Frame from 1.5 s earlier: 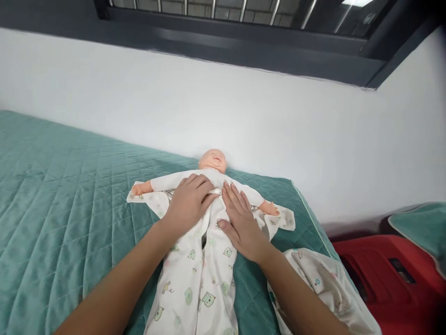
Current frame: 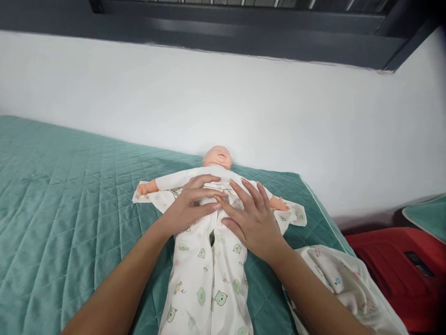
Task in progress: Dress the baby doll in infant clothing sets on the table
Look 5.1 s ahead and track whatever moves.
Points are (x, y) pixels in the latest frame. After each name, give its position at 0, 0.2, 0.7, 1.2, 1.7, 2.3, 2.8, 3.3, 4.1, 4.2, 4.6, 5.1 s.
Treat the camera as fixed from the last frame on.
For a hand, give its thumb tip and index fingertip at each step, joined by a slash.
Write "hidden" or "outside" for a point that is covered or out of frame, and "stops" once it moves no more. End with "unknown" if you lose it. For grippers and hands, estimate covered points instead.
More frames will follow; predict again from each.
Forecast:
baby pants with green animal print: (210, 270) (210, 270) (210, 270) (210, 270) (210, 270) (210, 270) (211, 277) (208, 281) (209, 287) (207, 290) (212, 277) (207, 279)
left hand: (221, 205)/(229, 196) (220, 202)/(229, 197) (208, 184)/(215, 177) (218, 197)/(216, 182) (219, 198)/(217, 188) (219, 197)/(217, 188) (217, 200)/(213, 202) (207, 202)/(201, 205) (170, 236)/(176, 229) (170, 236)/(177, 228) (181, 216)/(190, 209) (171, 266)/(175, 258)
right hand: (224, 219)/(214, 199) (224, 219)/(213, 200) (226, 214)/(222, 189) (252, 191)/(242, 189) (267, 186)/(278, 203) (259, 190)/(254, 192) (229, 194)/(232, 193) (214, 210)/(228, 208) (239, 236)/(244, 243) (239, 247)/(244, 256) (235, 240)/(239, 230) (237, 243)/(240, 247)

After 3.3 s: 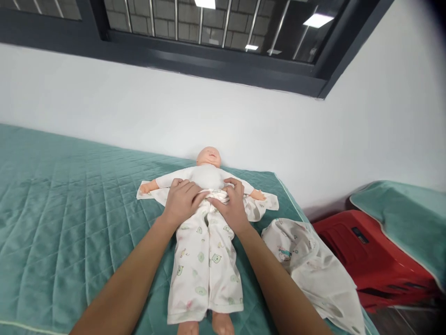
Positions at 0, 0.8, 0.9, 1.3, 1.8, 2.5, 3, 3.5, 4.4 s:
baby pants with green animal print: (207, 249) (207, 258) (206, 261) (209, 249) (205, 252) (201, 261) (203, 269) (201, 266) outside
left hand: (204, 190)/(198, 195) (174, 220)/(179, 215) (174, 220)/(179, 215) (183, 204)/(190, 199) (178, 241)/(180, 236) (176, 252)/(183, 246) (194, 330)/(183, 274) (191, 317)/(183, 278) unknown
right hand: (209, 197)/(220, 195) (228, 215)/(232, 221) (229, 223)/(232, 230) (225, 218)/(228, 212) (227, 221)/(229, 224) (219, 262)/(222, 258) (213, 295)/(215, 288) (206, 313)/(214, 298) unknown

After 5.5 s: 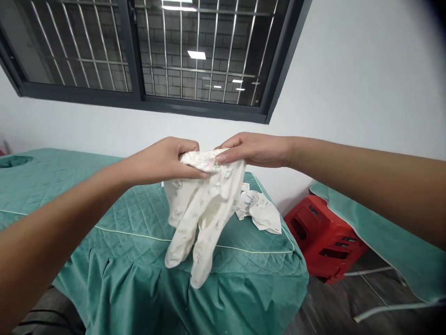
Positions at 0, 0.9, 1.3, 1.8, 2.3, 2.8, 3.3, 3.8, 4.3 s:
baby pants with green animal print: (204, 205) (164, 196) stops
left hand: (204, 171)/(191, 168) (163, 153)/(159, 162) (182, 182)/(177, 189) (194, 190)/(193, 186) (194, 191)/(193, 189) (198, 187)/(195, 188) (203, 184)/(201, 184) (208, 183)/(208, 181) (192, 177)/(191, 179)
right hand: (220, 162)/(216, 169) (188, 170)/(196, 174) (196, 179)/(199, 186) (195, 183)/(198, 188) (193, 184)/(196, 189) (196, 184)/(200, 191) (202, 182)/(202, 189) (207, 180)/(209, 185) (211, 174)/(211, 180)

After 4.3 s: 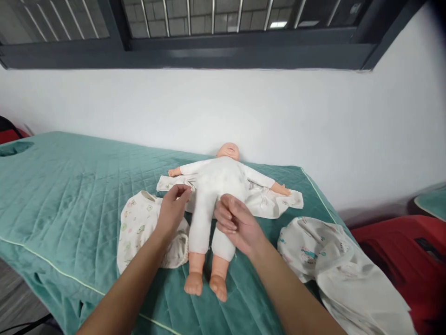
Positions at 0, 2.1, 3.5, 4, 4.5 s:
baby doll: (221, 181) (127, 160) (125, 164) stops
baby pants with green animal print: (142, 228) (142, 228) (178, 258) (139, 331) (161, 285)
baby top with green animal print: (263, 202) (263, 202) hidden hidden (123, 237)
left hand: (194, 189)/(193, 191) (100, 159)/(105, 165) (172, 218)/(180, 213) (127, 315)/(99, 256) (177, 317)/(145, 235)
right hand: (230, 197)/(231, 208) (172, 148)/(180, 153) unknown

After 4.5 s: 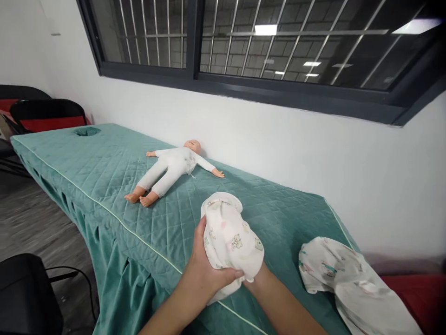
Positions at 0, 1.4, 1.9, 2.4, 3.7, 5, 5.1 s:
baby pants with green animal print: (231, 244) hidden hidden (22, 321) hidden hidden hidden
baby top with green animal print: (223, 205) hidden hidden (15, 332) hidden hidden hidden

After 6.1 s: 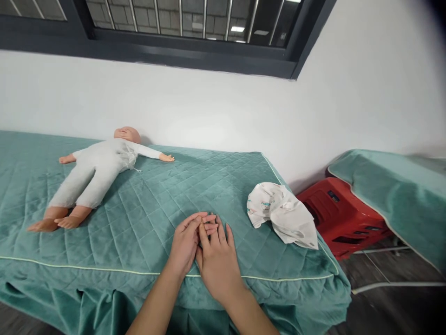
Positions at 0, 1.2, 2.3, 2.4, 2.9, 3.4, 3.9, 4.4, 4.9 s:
white baby top with teal print: (291, 221) (232, 229) (219, 231) (213, 231) (190, 224) (188, 222) (192, 229) (162, 270) (165, 261)
white baby pants with teal print: hidden (239, 193) (221, 192) (221, 192) (281, 178) (272, 210) (276, 206) (310, 291) (310, 291)
left hand: (203, 215)/(207, 213) (184, 211)/(198, 211) (190, 209)/(192, 208) (183, 202)/(185, 203) (154, 198)/(155, 200) (207, 223)/(232, 228) (201, 196)/(211, 192) (177, 172)/(177, 165) (170, 189)/(163, 191)
right hand: (200, 245)/(199, 219) (190, 239)/(185, 233) (224, 206)/(229, 188) (222, 205)/(224, 192) (286, 177)/(291, 171) (272, 221)/(272, 212) (269, 208)/(273, 200) (171, 184)/(188, 185) (221, 160)/(221, 170)

